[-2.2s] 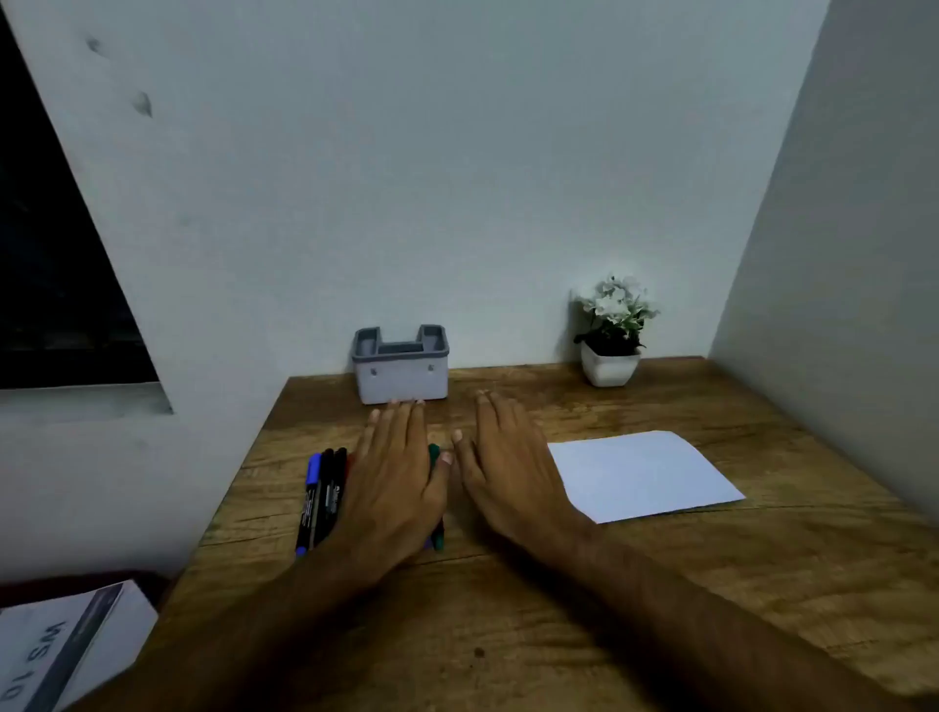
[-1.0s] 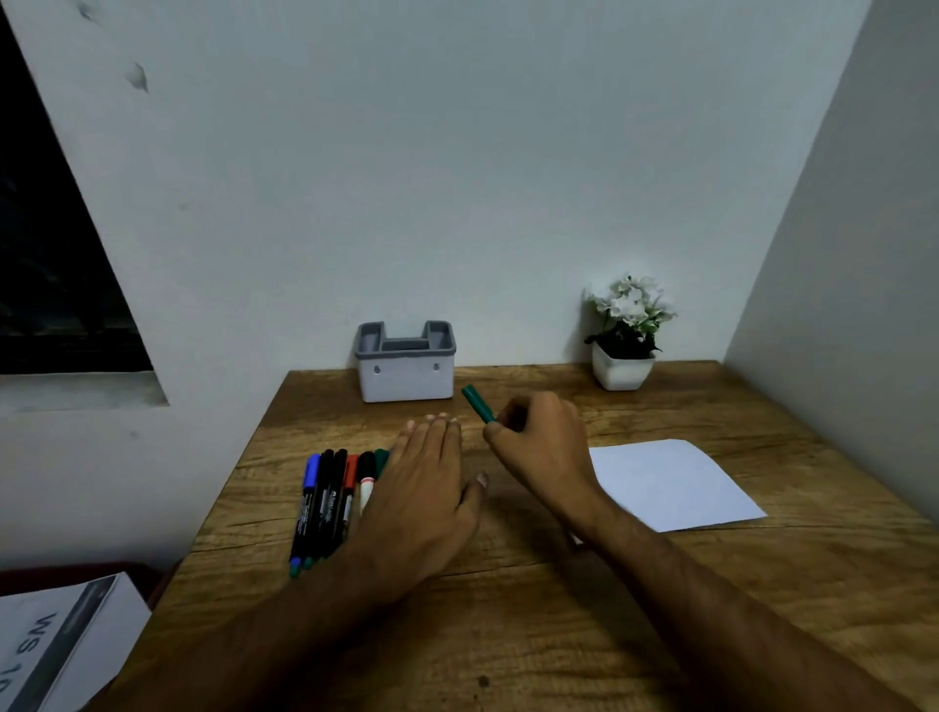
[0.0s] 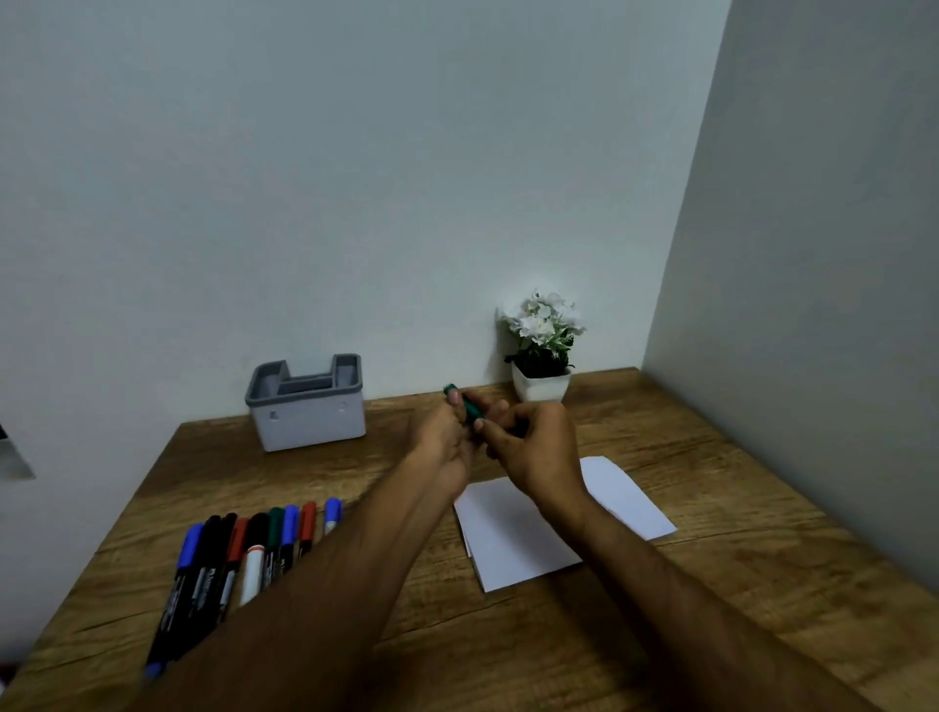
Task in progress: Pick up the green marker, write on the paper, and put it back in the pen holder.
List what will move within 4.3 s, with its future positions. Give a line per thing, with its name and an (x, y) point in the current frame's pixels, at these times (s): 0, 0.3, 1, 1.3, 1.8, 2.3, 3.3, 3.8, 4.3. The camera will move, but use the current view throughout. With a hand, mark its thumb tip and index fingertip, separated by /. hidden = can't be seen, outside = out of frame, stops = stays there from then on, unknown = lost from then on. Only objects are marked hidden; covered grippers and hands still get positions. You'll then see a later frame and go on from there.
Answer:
green marker: (489, 426) (523, 433) (540, 454) (521, 497) (549, 500) (525, 486) (519, 490) (524, 484) (528, 480)
green marker cap: (461, 401) (463, 416) (476, 449) stops
left hand: (457, 391)/(470, 397) (475, 405)/(469, 421) (465, 449)/(456, 432) (452, 500)/(427, 451) (470, 522)/(433, 466) stops
right hand: (477, 423)/(485, 439) (512, 427)/(518, 448) (533, 444)/(531, 425) (504, 497)/(505, 489) (526, 509)/(515, 504) (492, 487)/(477, 485) (485, 507)/(477, 513) (489, 503)/(482, 509) (491, 497)/(487, 505)

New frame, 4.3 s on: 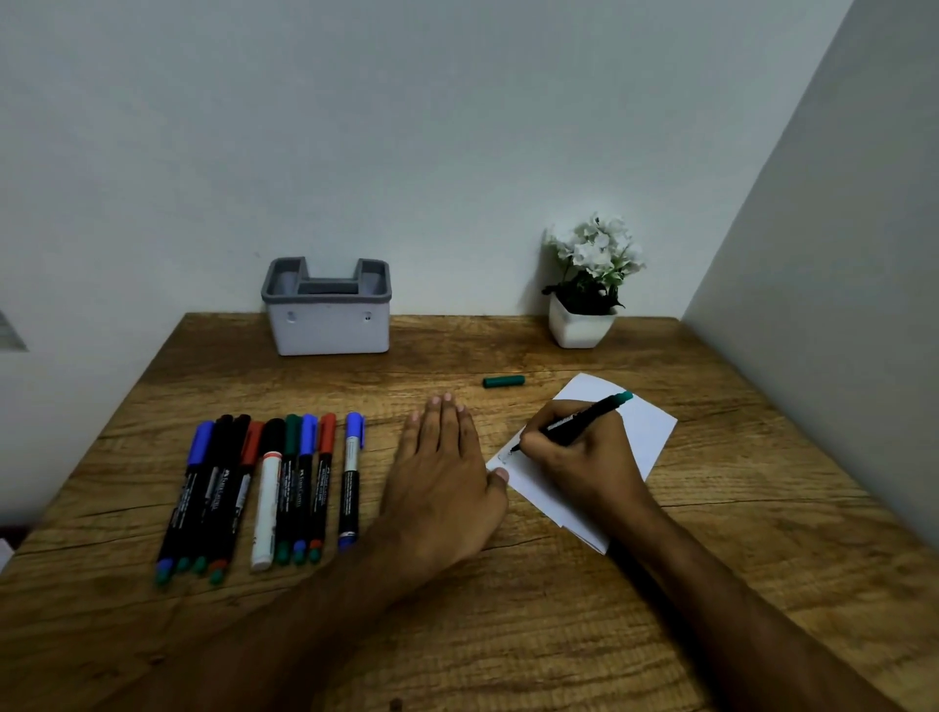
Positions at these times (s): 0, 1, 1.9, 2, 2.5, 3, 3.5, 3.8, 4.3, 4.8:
green marker: (575, 421) (623, 374) (616, 367) (619, 368) (622, 362) (598, 371) (573, 369) (565, 354) (414, 296) (389, 201)
green marker cap: (503, 382) (503, 382) (501, 366) (500, 364) (499, 356) (506, 359) (516, 362) (510, 343) (387, 247) (387, 149)
left hand: (501, 460)/(466, 395) (501, 433)/(468, 376) (508, 377)/(535, 381) (508, 377)/(535, 381) (500, 340)/(493, 341) (506, 362)/(507, 351) (513, 363)/(518, 355) (502, 344)/(501, 334) (398, 243)/(377, 239) (398, 182)/(381, 157)
right hand: (528, 434)/(523, 442) (578, 378)/(572, 380) (573, 365)/(574, 367) (575, 365)/(576, 367) (593, 354)/(585, 349) (562, 361)/(562, 361) (540, 361)/(550, 364) (529, 348)/(535, 345) (457, 323)/(458, 312) (397, 230)/(397, 221)

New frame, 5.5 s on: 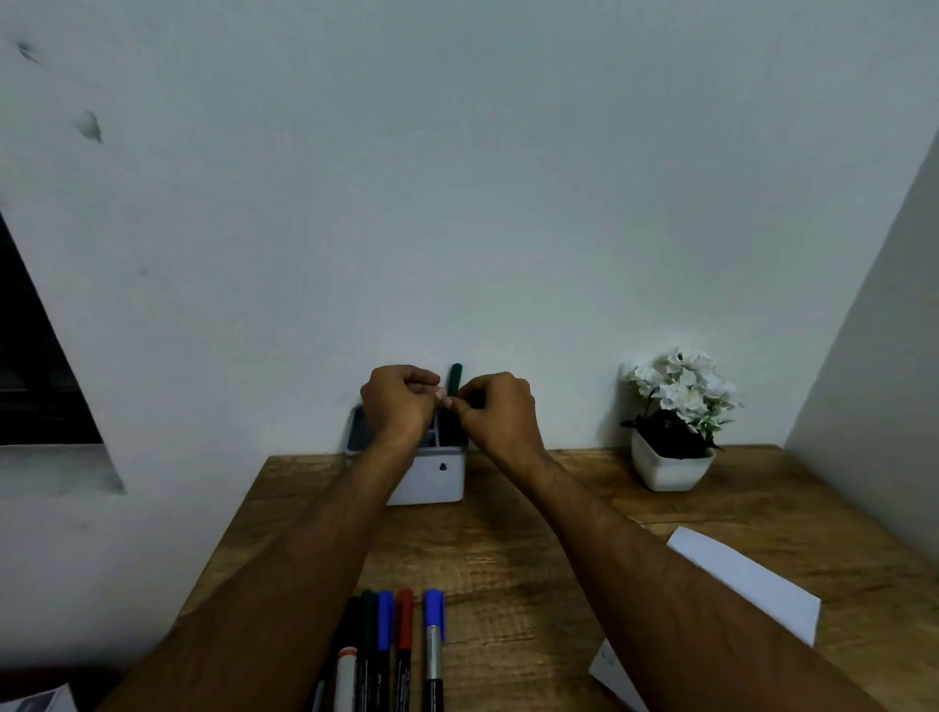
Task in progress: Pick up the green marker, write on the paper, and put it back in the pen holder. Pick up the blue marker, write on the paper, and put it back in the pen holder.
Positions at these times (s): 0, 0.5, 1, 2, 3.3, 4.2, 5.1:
blue marker: (433, 661) (433, 661) (435, 663) (586, 568) (713, 537) (681, 578) (682, 576)
blue marker cap: (434, 608) (434, 608) (433, 617) (558, 555) (570, 558) stops
left hand: (443, 392)/(438, 380) (434, 445)/(433, 432) (419, 619)/(440, 576) (572, 579)/(579, 545) (589, 581)/(543, 523) (607, 650)/(542, 553) (605, 652)/(543, 554)
right hand: (449, 397)/(455, 400) (470, 475)/(470, 467) (426, 659)/(458, 660) (589, 583)/(577, 576) (697, 569)/(682, 538) (650, 619)/(645, 615) (646, 617)/(647, 614)

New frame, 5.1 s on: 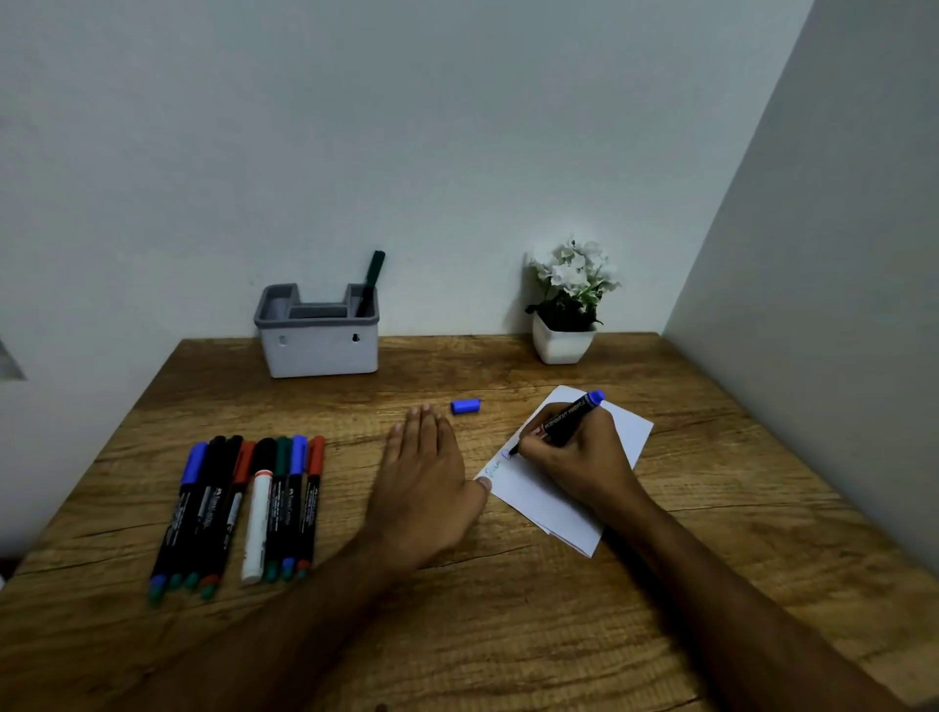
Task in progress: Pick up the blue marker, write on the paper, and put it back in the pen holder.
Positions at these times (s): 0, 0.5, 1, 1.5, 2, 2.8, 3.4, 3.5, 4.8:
blue marker: (559, 421) (564, 417) (568, 415) (579, 408) (580, 387) (571, 388) (551, 372) (542, 373) (333, 259)
blue marker cap: (465, 407) (465, 407) (465, 407) (465, 407) (471, 404) (486, 392) (484, 379) (476, 380) (328, 213)
left hand: (485, 466)/(441, 402) (486, 466)/(441, 402) (486, 465)/(442, 401) (490, 460)/(440, 396) (475, 411)/(467, 397) (492, 402)/(503, 382) (488, 382)/(506, 372) (482, 382)/(500, 371) (338, 230)/(321, 208)
right hand: (520, 440)/(521, 437) (526, 434)/(524, 435) (531, 431)/(530, 434) (543, 419)/(538, 422) (542, 394)/(543, 392) (547, 382)/(536, 382) (532, 365)/(533, 382) (521, 366)/(522, 382) (338, 288)/(343, 276)

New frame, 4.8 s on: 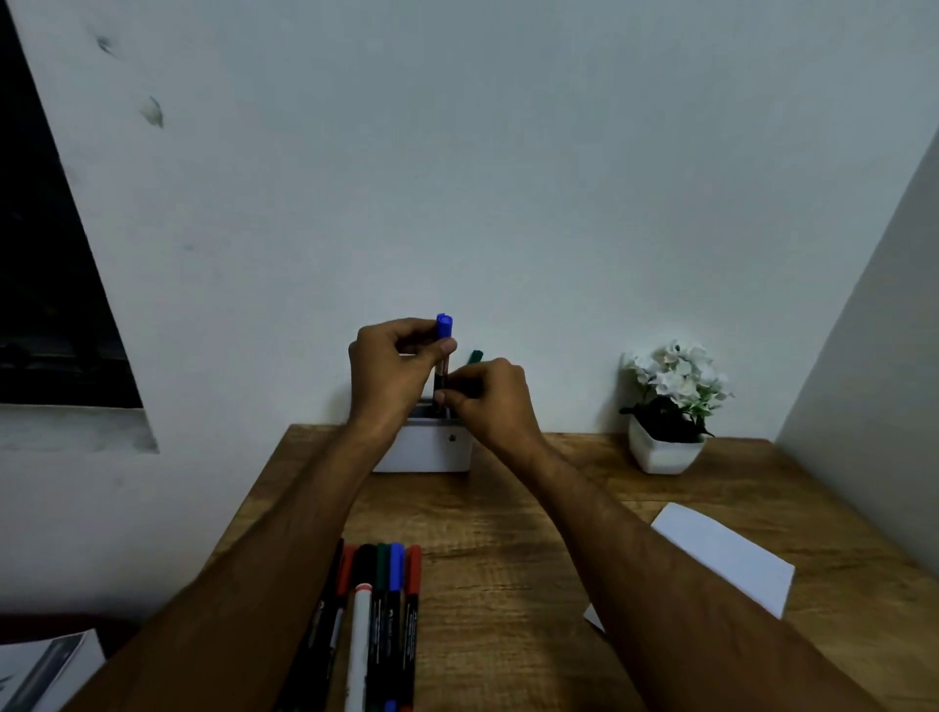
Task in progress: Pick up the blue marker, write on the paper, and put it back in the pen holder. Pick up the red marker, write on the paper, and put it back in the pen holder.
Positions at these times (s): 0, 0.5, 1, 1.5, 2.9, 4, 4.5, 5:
blue marker: (442, 366) (447, 401) stops
blue marker cap: (443, 326) (450, 381) stops
red marker: (409, 630) (409, 630) (409, 630) (425, 643) (671, 546) (703, 543) stops
red marker cap: (414, 570) (414, 570) (414, 570) (427, 575) (569, 525) (585, 544) stops
left hand: (452, 342)/(437, 321) (438, 388)/(427, 372) (425, 504)/(425, 480) (421, 564)/(428, 527) (578, 526)/(573, 507) (612, 592)/(630, 559) (608, 587)/(625, 549) (610, 584)/(626, 549)
right hand: (442, 391)/(446, 378) (454, 402)/(458, 389) (425, 540)/(428, 539) (418, 593)/(447, 602) (668, 519)/(641, 499) (654, 554)/(651, 559) (649, 555)/(643, 561) (648, 550)/(641, 552)

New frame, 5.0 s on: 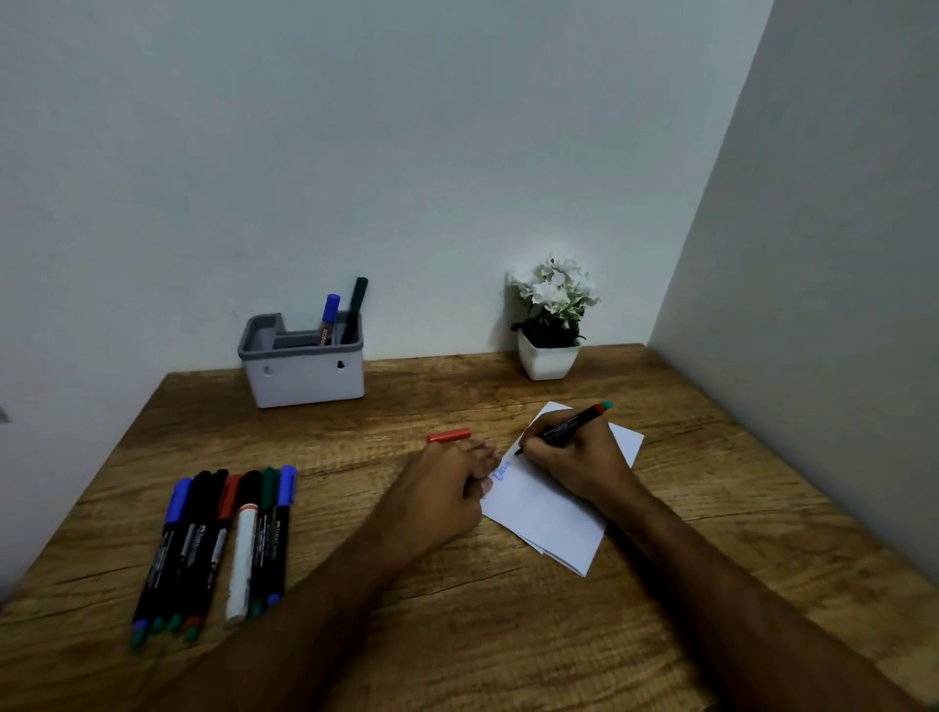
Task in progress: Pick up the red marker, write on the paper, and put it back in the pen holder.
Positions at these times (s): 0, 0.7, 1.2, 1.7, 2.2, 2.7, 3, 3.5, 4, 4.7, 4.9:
red marker: (566, 427) (570, 419) (592, 406) (587, 395) (566, 398) (556, 399) (554, 399) (522, 410) (481, 396) (357, 284) (363, 281)
red marker cap: (449, 435) (449, 435) (449, 435) (461, 435) (455, 419) (460, 420) (456, 417) (473, 424) (431, 400) (352, 246) (363, 242)
left hand: (489, 471)/(505, 441) (484, 475)/(502, 448) (479, 461)/(491, 436) (457, 433)/(454, 414) (451, 415)/(451, 399) (458, 420)/(467, 402) (452, 417)/(462, 399) (467, 424)/(478, 408) (430, 402)/(435, 380) (328, 288)/(323, 274) (319, 290)/(317, 277)
right hand: (525, 440)/(519, 442) (533, 432)/(526, 437) (548, 413)/(545, 426) (548, 396)/(548, 401) (532, 400)/(530, 399) (522, 400)/(519, 404) (520, 401)/(517, 405) (497, 411)/(497, 417) (473, 400)/(464, 402) (353, 293)/(356, 292) (358, 283)/(366, 284)

